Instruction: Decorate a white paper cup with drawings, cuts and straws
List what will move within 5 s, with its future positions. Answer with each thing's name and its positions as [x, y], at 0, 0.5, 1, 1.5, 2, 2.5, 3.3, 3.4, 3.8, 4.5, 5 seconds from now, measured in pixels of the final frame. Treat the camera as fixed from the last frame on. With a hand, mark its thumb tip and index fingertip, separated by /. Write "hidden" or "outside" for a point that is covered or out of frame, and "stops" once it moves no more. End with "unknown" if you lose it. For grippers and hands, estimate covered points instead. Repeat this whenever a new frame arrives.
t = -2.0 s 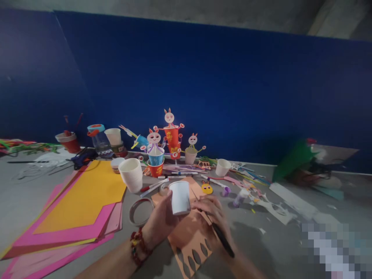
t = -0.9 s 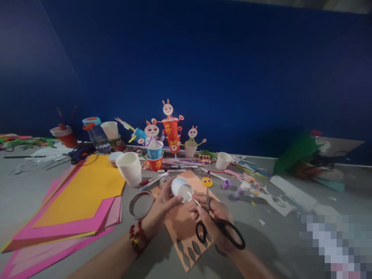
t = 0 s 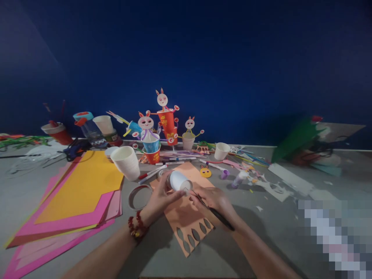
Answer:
black-handled scissors: [212, 210] [211, 197] [211, 199] [211, 207] [211, 197] [213, 209] [216, 203] stops
left hand: [183, 190]/[177, 173] [184, 191]/[173, 169] [185, 190]/[174, 170] [183, 188]/[174, 172] [185, 191]/[174, 168] [183, 189]/[178, 175] [185, 193]/[180, 171] [187, 193]/[180, 173] [184, 190]/[179, 172] [188, 196]/[174, 171] [186, 192]/[179, 178]
right hand: [193, 197]/[189, 200] [196, 186]/[193, 191] [195, 187]/[191, 192] [192, 195]/[188, 201] [196, 186]/[194, 190] [194, 197]/[192, 199] [194, 192]/[193, 185] [195, 190]/[195, 183] [193, 196]/[192, 188] [195, 194]/[196, 199] [196, 192]/[199, 203]

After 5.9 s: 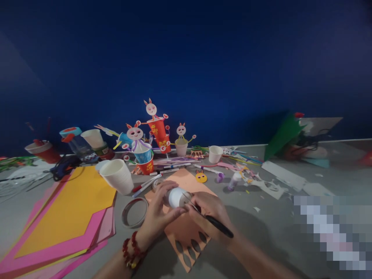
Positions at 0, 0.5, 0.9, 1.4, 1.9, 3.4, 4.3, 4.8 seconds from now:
small white paper cup: [177, 198] [179, 197] [180, 197] [179, 197] [179, 199] [183, 208] [182, 207] [183, 210]
black-handled scissors: [209, 219] [212, 214] [211, 217] [208, 212] [210, 220] [212, 226] [211, 218] [218, 235]
left hand: [184, 207]/[179, 188] [186, 209]/[177, 187] [185, 208]/[181, 188] [185, 209]/[181, 190] [186, 210]/[183, 190] [190, 225]/[189, 195] [191, 222]/[187, 195] [193, 228]/[191, 199]
right hand: [189, 205]/[196, 216] [189, 202]/[196, 215] [190, 203]/[195, 216] [190, 199]/[193, 210] [189, 204]/[194, 218] [189, 212]/[192, 221] [188, 208]/[195, 219] [188, 217]/[192, 222]

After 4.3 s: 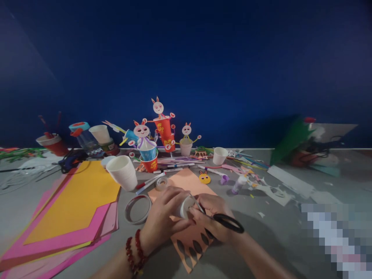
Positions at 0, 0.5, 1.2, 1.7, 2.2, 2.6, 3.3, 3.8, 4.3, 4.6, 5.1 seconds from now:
black-handled scissors: [214, 219] [221, 238] [212, 213] [216, 214] [214, 214] [215, 211] [212, 211] [213, 211] [216, 211] [226, 210] [219, 212]
left hand: [194, 223]/[191, 195] [196, 229]/[194, 200] [195, 225]/[191, 194] [196, 225]/[191, 195] [198, 221]/[191, 195] [195, 215]/[191, 195] [189, 207]/[186, 190] [192, 211]/[187, 189] [193, 217]/[192, 198] [192, 217]/[191, 195] [190, 219]/[190, 198]
right hand: [192, 208]/[199, 220] [191, 217]/[195, 222] [192, 204]/[197, 216] [195, 202]/[202, 215] [193, 200]/[199, 211] [195, 197]/[199, 210] [195, 196]/[195, 208] [195, 195]/[200, 212] [194, 204]/[200, 214] [202, 197]/[208, 208] [197, 204]/[205, 213]

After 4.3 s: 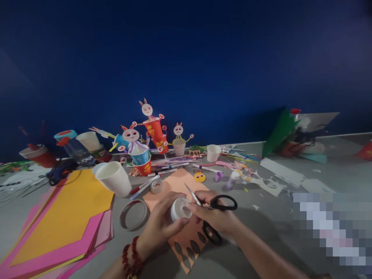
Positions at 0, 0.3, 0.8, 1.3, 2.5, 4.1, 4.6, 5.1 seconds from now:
small white paper cup: [180, 210] [181, 209] [180, 211] [178, 223] [170, 224] [163, 219] [171, 232] [171, 238]
black-handled scissors: [209, 210] [219, 208] [212, 210] [217, 210] [205, 200] [201, 234] [212, 219] [212, 220]
left hand: [188, 218]/[186, 199] [186, 218]/[184, 196] [184, 221]/[184, 199] [178, 224]/[186, 207] [164, 221]/[184, 207] [149, 208]/[176, 198] [166, 235]/[186, 213] [166, 242]/[191, 222]
right hand: [188, 205]/[194, 214] [195, 197]/[202, 207] [191, 204]/[199, 212] [193, 204]/[201, 213] [190, 188]/[193, 201] [206, 260]/[198, 249] [232, 223]/[227, 218] [228, 222]/[227, 218]

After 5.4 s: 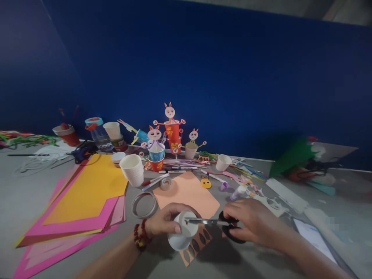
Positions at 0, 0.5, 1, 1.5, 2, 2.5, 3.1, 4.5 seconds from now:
small white paper cup: [183, 230] [184, 230] [183, 228] [186, 213] [187, 200] [190, 212] [177, 190] [180, 216]
black-handled scissors: [216, 223] [216, 223] [220, 215] [214, 214] [206, 198] [209, 197] [212, 196] [200, 215]
left hand: [181, 231]/[200, 220] [182, 231]/[200, 220] [179, 228]/[196, 216] [180, 217]/[191, 200] [177, 187]/[184, 186] [188, 211]/[191, 198] [173, 184]/[181, 185] [176, 205]/[190, 200]
right hand: [230, 227]/[230, 224] [230, 227]/[230, 224] [223, 220]/[230, 217] [213, 221]/[222, 224] [195, 204]/[202, 201] unknown

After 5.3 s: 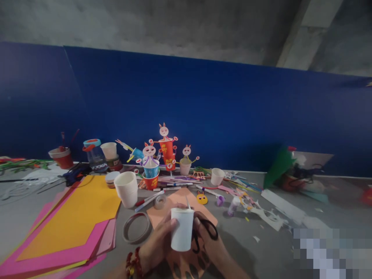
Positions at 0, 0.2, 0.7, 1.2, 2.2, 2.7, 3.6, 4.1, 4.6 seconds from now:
small white paper cup: [182, 229] [184, 225] [184, 224] [184, 222] [183, 217] [184, 221] [185, 223] [185, 222] [183, 218]
black-handled scissors: [199, 225] [205, 217] [209, 232] [208, 234] [212, 237] [210, 238] [210, 233] [211, 233] [210, 238]
left hand: [178, 220]/[185, 208] [180, 219]/[184, 207] [179, 215]/[182, 209] [182, 215]/[182, 221] [182, 216]/[183, 216] [182, 216]/[184, 216] [185, 213]/[186, 214] [186, 212]/[188, 217] [184, 217]/[187, 221]
right hand: [194, 217]/[188, 221] [204, 213]/[198, 220] [201, 223]/[193, 226] [197, 230]/[194, 234] [198, 226]/[193, 234] [198, 225]/[196, 240] [198, 223]/[200, 238] [200, 220]/[199, 237] [197, 229]/[196, 241]

